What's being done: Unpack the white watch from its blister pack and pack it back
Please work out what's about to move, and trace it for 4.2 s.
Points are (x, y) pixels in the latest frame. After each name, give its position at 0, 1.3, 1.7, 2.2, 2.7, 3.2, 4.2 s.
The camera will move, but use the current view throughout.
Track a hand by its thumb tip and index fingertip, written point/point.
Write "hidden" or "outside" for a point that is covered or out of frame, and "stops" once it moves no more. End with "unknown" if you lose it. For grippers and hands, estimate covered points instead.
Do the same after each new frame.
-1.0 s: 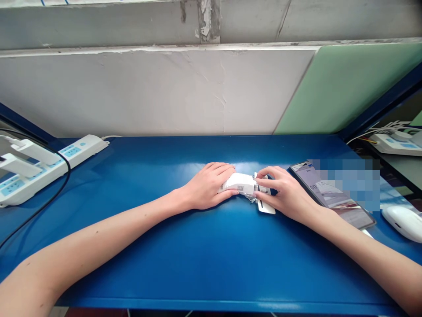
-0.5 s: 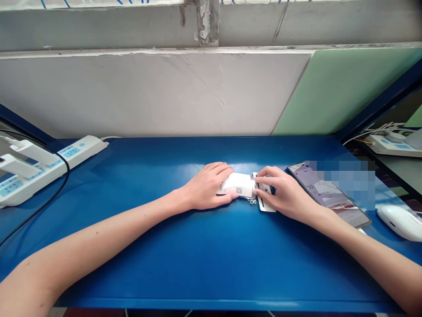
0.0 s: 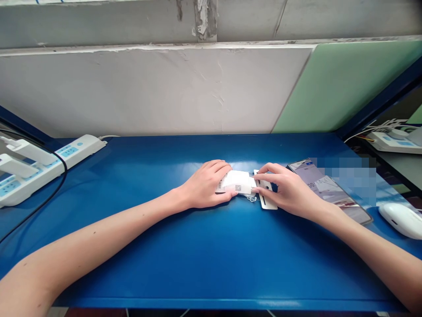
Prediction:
white wristwatch: hidden (256, 182) (259, 184) (273, 183) (271, 173) (286, 161) (250, 139)
clear and white blister pack: (245, 183) (241, 183) (241, 184) (242, 185) (241, 184) (242, 185) (259, 197)
left hand: (235, 194)/(234, 172) (234, 195)/(234, 173) (234, 195)/(234, 173) (234, 195)/(232, 172) (234, 195)/(232, 172) (233, 196)/(233, 172) (243, 186)/(247, 178)
right hand: (255, 187)/(251, 183) (255, 190)/(251, 177) (252, 192)/(253, 182) (271, 187)/(270, 182) (262, 181)/(262, 179) (286, 153)/(276, 157) (247, 119)/(241, 113)

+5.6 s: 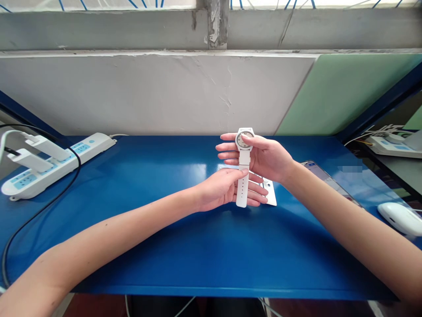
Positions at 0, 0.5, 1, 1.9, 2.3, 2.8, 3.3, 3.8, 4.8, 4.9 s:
white wristwatch: (245, 151) (244, 152) (245, 152) (245, 155) (245, 153) (245, 153) (245, 154) (262, 149) (243, 155) (247, 157)
left hand: (250, 169)/(264, 182) (250, 170)/(263, 183) (252, 167)/(265, 181) (257, 181)/(266, 184) (259, 179)/(266, 183) (255, 180)/(265, 183) (254, 180)/(262, 182) (244, 155)/(265, 182) (258, 169)/(262, 175) (261, 173)/(266, 182)
right hand: (239, 136)/(223, 138) (241, 134)/(223, 139) (252, 126)/(225, 135) (234, 145)/(224, 139) (236, 145)/(228, 138) (239, 141)/(228, 137) (248, 126)/(230, 141) (263, 107)/(261, 124) (241, 131)/(228, 148) (256, 116)/(229, 145)

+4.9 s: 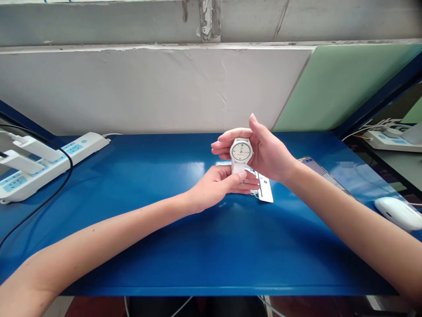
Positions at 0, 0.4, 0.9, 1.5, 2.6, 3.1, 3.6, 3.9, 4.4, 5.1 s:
white wristwatch: (241, 155) (243, 159) (245, 161) (241, 149) (264, 171) (266, 176) (259, 177) (259, 178) (256, 176) hidden
clear and white blister pack: (262, 186) (262, 186) (262, 186) (262, 186) (245, 181) (250, 179) (249, 178) (246, 179) stops
left hand: (255, 171)/(261, 180) (258, 178)/(264, 188) (257, 180)/(265, 190) (241, 162)/(245, 166) (240, 192)/(238, 168) (241, 186)/(240, 172) (240, 188)/(240, 169) (240, 189)/(240, 168) (240, 189)/(238, 169) (240, 187)/(242, 167)
right hand: (248, 111)/(221, 143) (258, 103)/(218, 137) (254, 104)/(217, 138) (257, 102)/(230, 128) (273, 169)/(265, 169) (275, 171)/(269, 174) (263, 171)/(258, 166) (267, 183)/(260, 177) (263, 178)/(261, 176) (261, 184)/(248, 180)

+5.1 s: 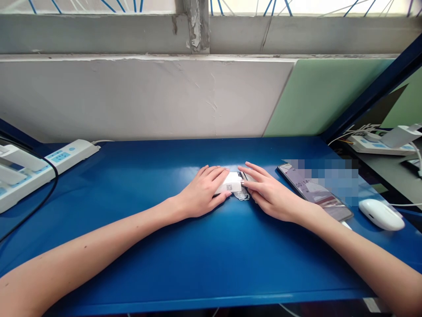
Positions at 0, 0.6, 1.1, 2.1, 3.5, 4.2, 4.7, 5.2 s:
clear and white blister pack: (235, 183) (239, 186) (237, 186) (237, 186) (236, 186) (234, 185) (239, 184) (244, 179)
right hand: (251, 190)/(238, 186) (251, 184)/(246, 187) (245, 192)/(244, 188) (244, 195)/(234, 186) (245, 189)/(235, 187) (239, 204)/(233, 180) (260, 180)/(242, 174) (259, 174)/(252, 177)

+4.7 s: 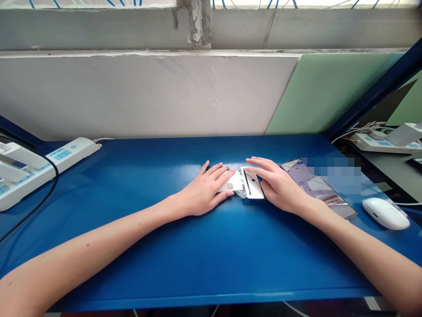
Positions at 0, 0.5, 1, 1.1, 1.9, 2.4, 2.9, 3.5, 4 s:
left hand: (232, 193)/(236, 174) (231, 188)/(242, 174) (236, 180)/(234, 173) (235, 179)/(231, 174) (223, 181)/(227, 178) (232, 191)/(232, 170) (237, 217)/(236, 172) (231, 212)/(228, 168) (230, 210)/(229, 167)
right hand: (262, 178)/(243, 172) (261, 172)/(254, 175) (260, 168)/(259, 176) (259, 168)/(257, 174) (254, 181)/(247, 169) (244, 208)/(238, 175) (247, 212)/(245, 168) (252, 213)/(246, 167) (251, 213)/(245, 168)

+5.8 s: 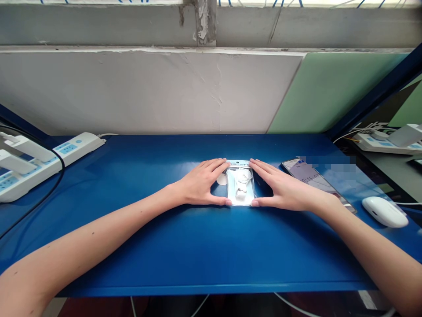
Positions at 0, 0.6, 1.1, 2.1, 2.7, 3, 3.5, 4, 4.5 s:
clear and white blister pack: (241, 183) (241, 183) (240, 182) (238, 175) (241, 178) stops
left hand: (232, 206)/(231, 164) (231, 208)/(230, 164) (231, 204)/(230, 163) (222, 176)/(228, 165) (231, 194)/(230, 168) stops
right hand: (252, 205)/(248, 164) (251, 205)/(250, 164) (250, 205)/(250, 163) (254, 184)/(256, 181) (250, 193)/(244, 164) (251, 194)/(246, 168) stops

